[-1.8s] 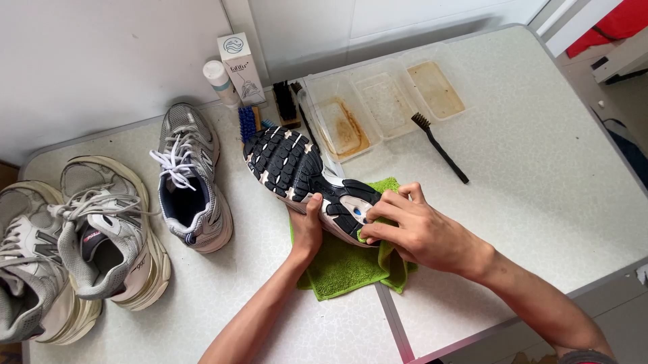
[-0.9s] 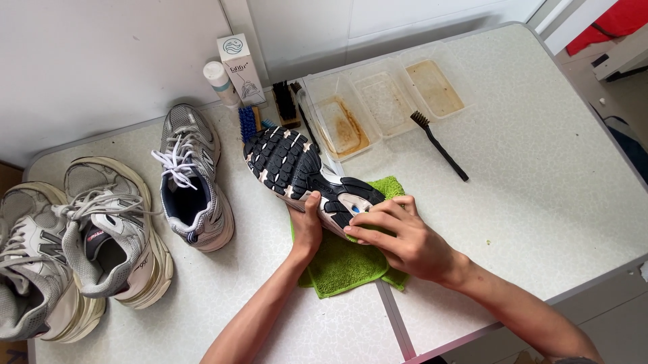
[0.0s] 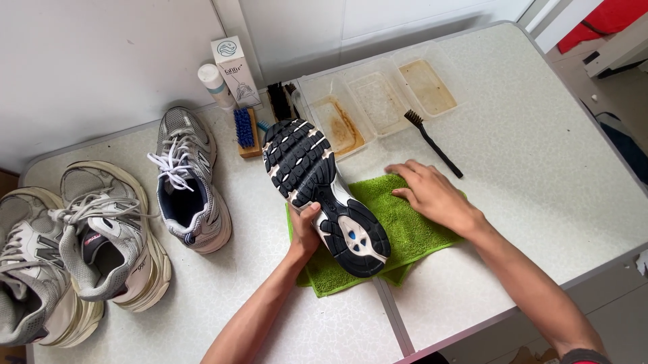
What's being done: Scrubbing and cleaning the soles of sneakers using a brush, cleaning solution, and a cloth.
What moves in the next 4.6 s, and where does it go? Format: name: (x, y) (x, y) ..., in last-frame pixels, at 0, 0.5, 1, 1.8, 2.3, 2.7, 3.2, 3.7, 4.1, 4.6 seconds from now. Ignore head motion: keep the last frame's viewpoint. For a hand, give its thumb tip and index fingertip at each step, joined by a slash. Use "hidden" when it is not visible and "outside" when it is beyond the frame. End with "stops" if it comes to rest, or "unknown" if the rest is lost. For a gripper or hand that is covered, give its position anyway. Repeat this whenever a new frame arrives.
sneaker with black and white sole: (323, 194) (313, 190) (280, 192) (324, 191) (323, 189) (316, 188) stops
green cloth: (383, 233) (371, 226) stops
thin black cleaning brush: (434, 145) (431, 139) (444, 109) (452, 89) (448, 86) (370, 119) (405, 139) (418, 198) (403, 195) (399, 192)
left hand: (319, 200)/(314, 177) (307, 194)/(298, 173) (279, 205)/(274, 193) (319, 201)/(309, 186) (314, 195)/(313, 178) (305, 188)/(305, 170) (320, 185)/(303, 172) (314, 190)/(311, 174) stops
right hand: (392, 191)/(387, 167) (418, 153)/(428, 132) (447, 122)/(447, 117) (459, 92)/(457, 92) (443, 87)/(449, 84) (377, 129)/(372, 124) (410, 141)/(405, 132) (420, 209)/(403, 206) (414, 206)/(394, 218) (375, 232)/(390, 224)

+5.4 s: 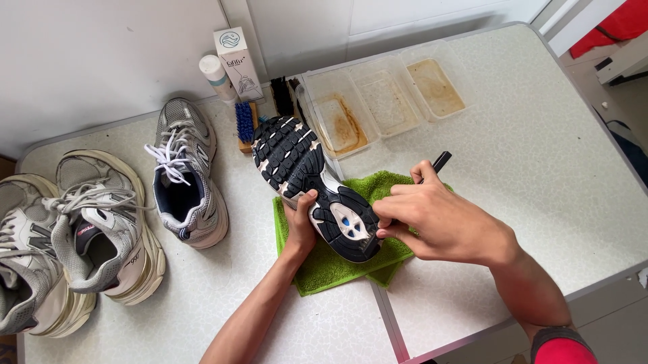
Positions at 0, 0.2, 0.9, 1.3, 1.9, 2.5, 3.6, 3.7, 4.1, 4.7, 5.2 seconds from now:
thin black cleaning brush: (407, 199) (405, 199) (402, 202) (411, 201) (412, 206) (407, 213) (409, 193) (407, 202) (414, 199) stops
right hand: (379, 232)/(395, 231) (374, 234)/(392, 229) (379, 236)/(386, 239) (382, 232)/(400, 227) (381, 237)/(397, 233) (379, 241)/(393, 239) (378, 225)/(394, 226) (379, 236)/(393, 237) (376, 223)/(390, 228) (374, 226)/(388, 227) (370, 219)/(387, 223)

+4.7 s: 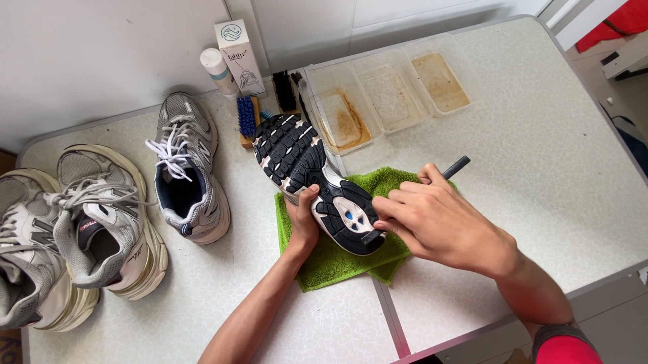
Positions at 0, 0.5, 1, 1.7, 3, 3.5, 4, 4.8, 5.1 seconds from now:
right hand: (378, 222)/(392, 224) (374, 216)/(391, 220) (379, 215)/(395, 219) (379, 224)/(396, 227) (396, 228)/(409, 229) (379, 221)/(395, 224) (381, 230)/(396, 232) (389, 234)/(402, 232) (382, 235)/(398, 236)

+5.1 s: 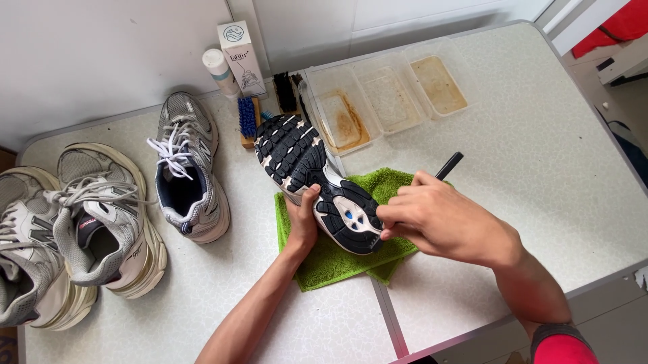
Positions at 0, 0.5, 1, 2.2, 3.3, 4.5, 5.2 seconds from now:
right hand: (380, 234)/(396, 235) (383, 228)/(396, 229) (383, 233)/(399, 235) (384, 241)/(401, 239) (386, 230)/(402, 231) (383, 229)/(390, 231) (377, 221)/(389, 226)

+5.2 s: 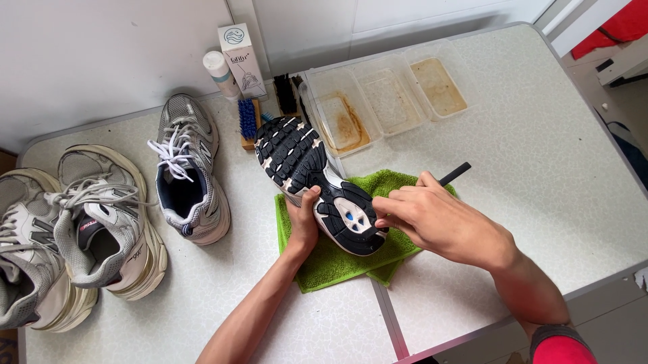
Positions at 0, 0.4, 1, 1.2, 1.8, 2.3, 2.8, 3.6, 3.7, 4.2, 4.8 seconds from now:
thin black cleaning brush: (417, 200) (420, 202) (428, 212) (427, 207) (422, 205) (427, 207) (417, 200) (415, 207) (415, 209) (421, 212) (408, 197)
left hand: (318, 186)/(304, 174) (318, 188)/(306, 178) (318, 186)/(306, 175) (318, 185)/(304, 172) (318, 186)/(307, 172) (319, 186)/(305, 174) (316, 187)/(314, 176) (318, 185)/(316, 171) (319, 186)/(319, 180) (321, 186)/(257, 167) (376, 241)/(356, 224)
right hand: (377, 224)/(389, 228) (380, 226)/(391, 229) (390, 229)/(397, 235) (389, 222)/(398, 229) (380, 228)/(388, 234) (393, 232)/(401, 236) (386, 225)/(391, 229) (387, 229)/(383, 233) (389, 230)/(381, 233) (386, 228)/(388, 236) (379, 218)/(376, 217)

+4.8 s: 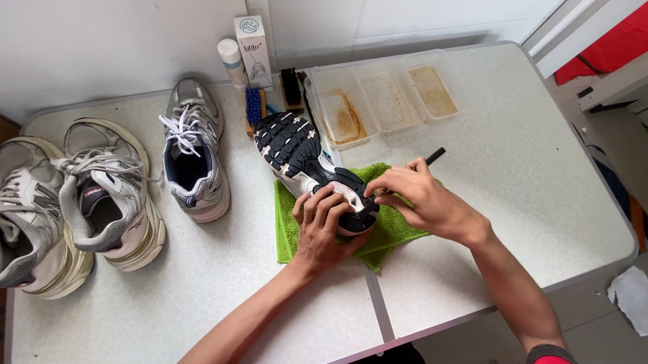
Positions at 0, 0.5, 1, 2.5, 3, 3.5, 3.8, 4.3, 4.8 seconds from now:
thin black cleaning brush: (402, 181) (420, 248) (417, 256) (409, 166) (401, 168) (405, 167) (404, 166) (405, 167) (411, 156)
right hand: (374, 200)/(372, 199) (383, 237)/(388, 234) (379, 240)/(378, 223) (383, 171)/(386, 165) (381, 172)/(381, 164) (380, 172)/(383, 164) (378, 170)/(378, 166) (377, 171)/(378, 166) (396, 154)/(391, 146)

